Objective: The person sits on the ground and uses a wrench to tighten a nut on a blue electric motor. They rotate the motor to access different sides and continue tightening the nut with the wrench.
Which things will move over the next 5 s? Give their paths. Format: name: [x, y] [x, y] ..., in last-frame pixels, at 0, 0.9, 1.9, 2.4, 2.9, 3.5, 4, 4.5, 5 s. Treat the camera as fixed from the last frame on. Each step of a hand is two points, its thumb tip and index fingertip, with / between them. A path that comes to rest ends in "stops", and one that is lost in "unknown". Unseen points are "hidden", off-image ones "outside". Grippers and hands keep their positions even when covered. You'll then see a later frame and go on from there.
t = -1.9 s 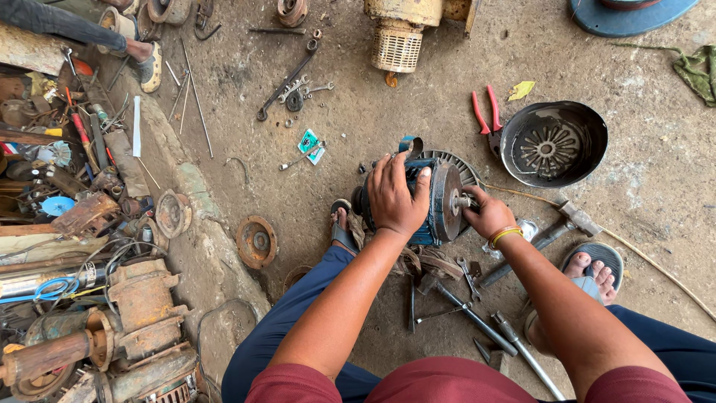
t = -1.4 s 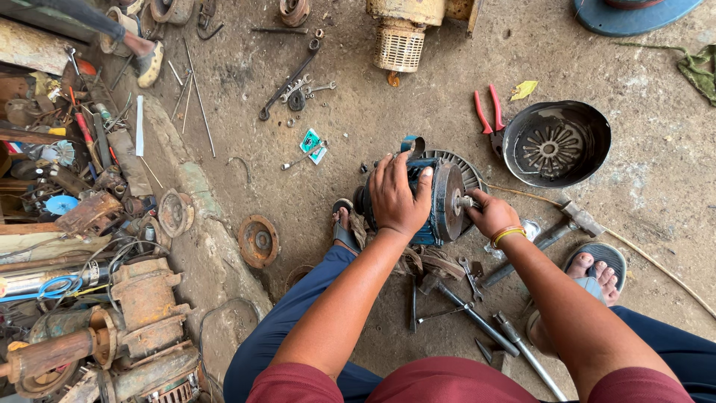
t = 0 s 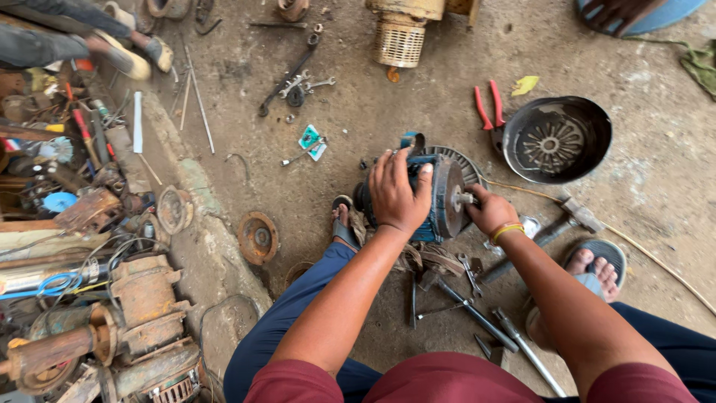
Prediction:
blue electric motor: [420, 197] [432, 198] [436, 199] [437, 199] [433, 197] [423, 196] [433, 195] stops

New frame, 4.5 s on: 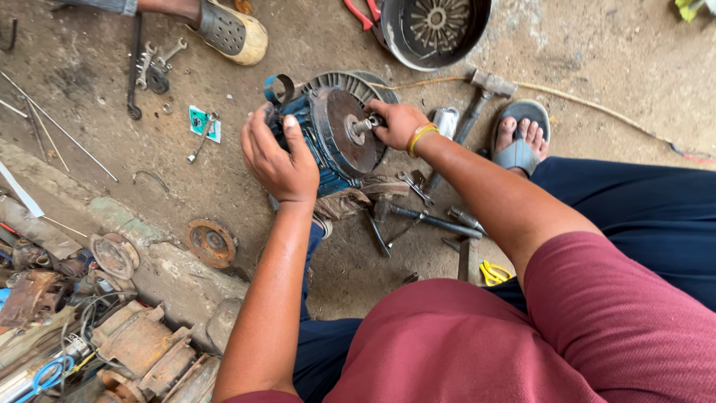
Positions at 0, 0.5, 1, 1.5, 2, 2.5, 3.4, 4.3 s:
blue electric motor: [320, 139] [321, 140] [322, 141] [324, 141] [322, 141] [322, 141] [324, 146] [295, 166]
small steel wrench: [376, 121] [374, 123] [374, 123] [374, 124] [373, 123] [373, 124] [397, 105] [486, 155]
left hand: [291, 118]/[266, 106] [289, 119]/[267, 108] [289, 120]/[267, 108] [290, 120]/[268, 107] [287, 120]/[265, 107] [288, 121]/[266, 108] [266, 133]/[247, 121] [204, 156]/[216, 143]
right hand: [377, 129]/[368, 110] [375, 131]/[367, 113] [376, 131]/[368, 113] [376, 131]/[368, 114] [374, 130]/[367, 114] [374, 131]/[366, 116] [384, 113]/[396, 97] [459, 109]/[453, 129]

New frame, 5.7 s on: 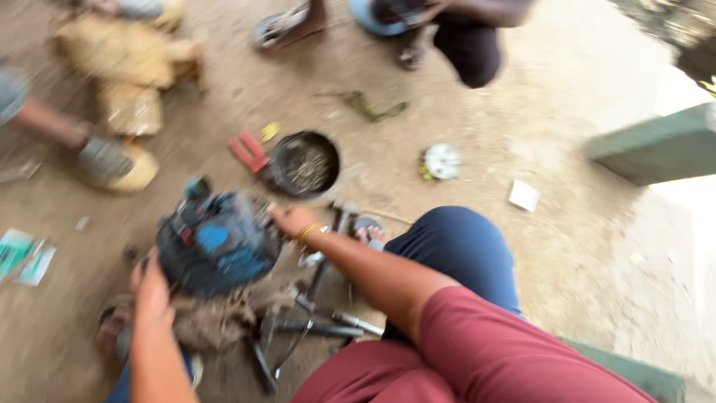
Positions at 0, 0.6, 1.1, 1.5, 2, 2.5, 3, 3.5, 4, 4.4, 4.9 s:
right hand: [259, 201]/[277, 223] [264, 214]/[254, 209] [264, 205]/[274, 225] [269, 206]/[276, 222] [268, 205]/[275, 222] [267, 207]/[275, 223] [266, 205]/[275, 226] [266, 200]/[277, 227] [267, 205]/[276, 227] [269, 207]/[277, 227] [272, 210]/[279, 226]

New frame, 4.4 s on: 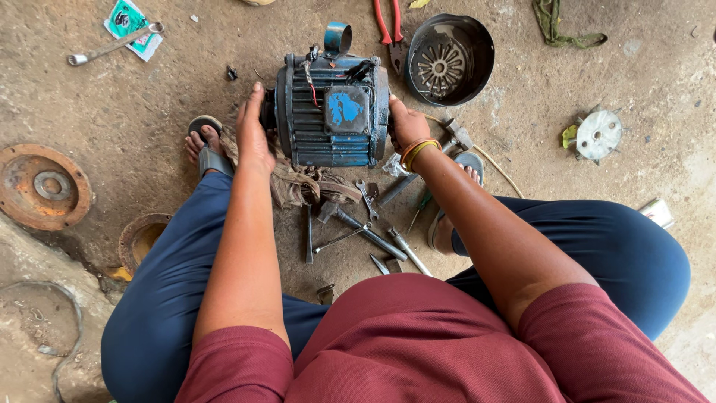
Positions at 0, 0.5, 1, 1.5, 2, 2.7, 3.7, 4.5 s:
blue electric motor: [331, 111] [332, 113] [330, 119] [297, 128] [296, 126] [327, 121] [337, 116] [341, 107]
left hand: [257, 86]/[263, 89] [258, 85]/[266, 87] [259, 97]/[268, 101] [223, 112]/[235, 112] [224, 111]/[236, 111] [242, 101]/[249, 106] [265, 88]/[253, 93] [323, 107]/[249, 68]
right hand: [393, 93]/[390, 121] [393, 98]/[393, 120] [391, 107]/[384, 126] [363, 115]/[361, 133] [370, 102]/[367, 140] [401, 76]/[391, 100] [394, 84]/[406, 93] [452, 168]/[443, 150]

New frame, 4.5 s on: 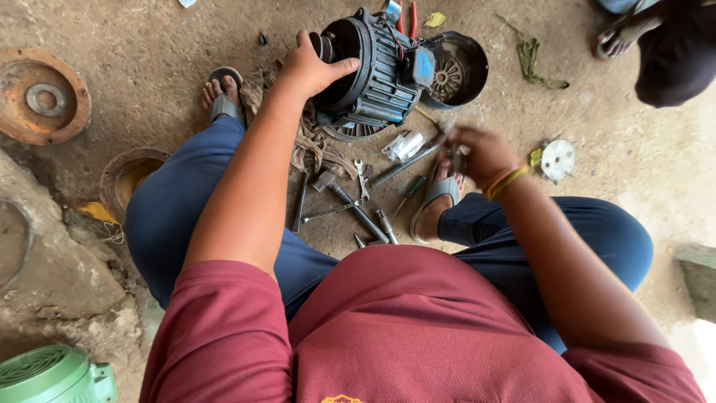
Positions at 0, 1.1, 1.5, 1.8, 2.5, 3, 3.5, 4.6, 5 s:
small steel wrench: [454, 154] [458, 78] [437, 76] [439, 58] outside [351, 10] [501, 2] [448, 118] hidden
yellow power cable: [427, 116] [427, 116] [427, 116] [427, 116] [427, 116] [439, 89] [452, 59] [470, 135] [489, 128]
left hand: [359, 65]/[298, 22] [328, 25]/[298, 31] [314, 22]/[305, 45] [319, 21]/[313, 52] [325, 33]/[311, 65] [326, 36]/[310, 59] [324, 37]/[312, 61] [323, 29]/[312, 49] [333, 38]/[316, 53]
right hand: [458, 133]/[449, 123] [436, 69]/[444, 92] [410, 73]/[435, 88] [396, 77]/[432, 85] outside [359, 29]/[360, 19] [480, 10]/[476, 11] [417, 116]/[419, 130] [404, 73]/[437, 80]

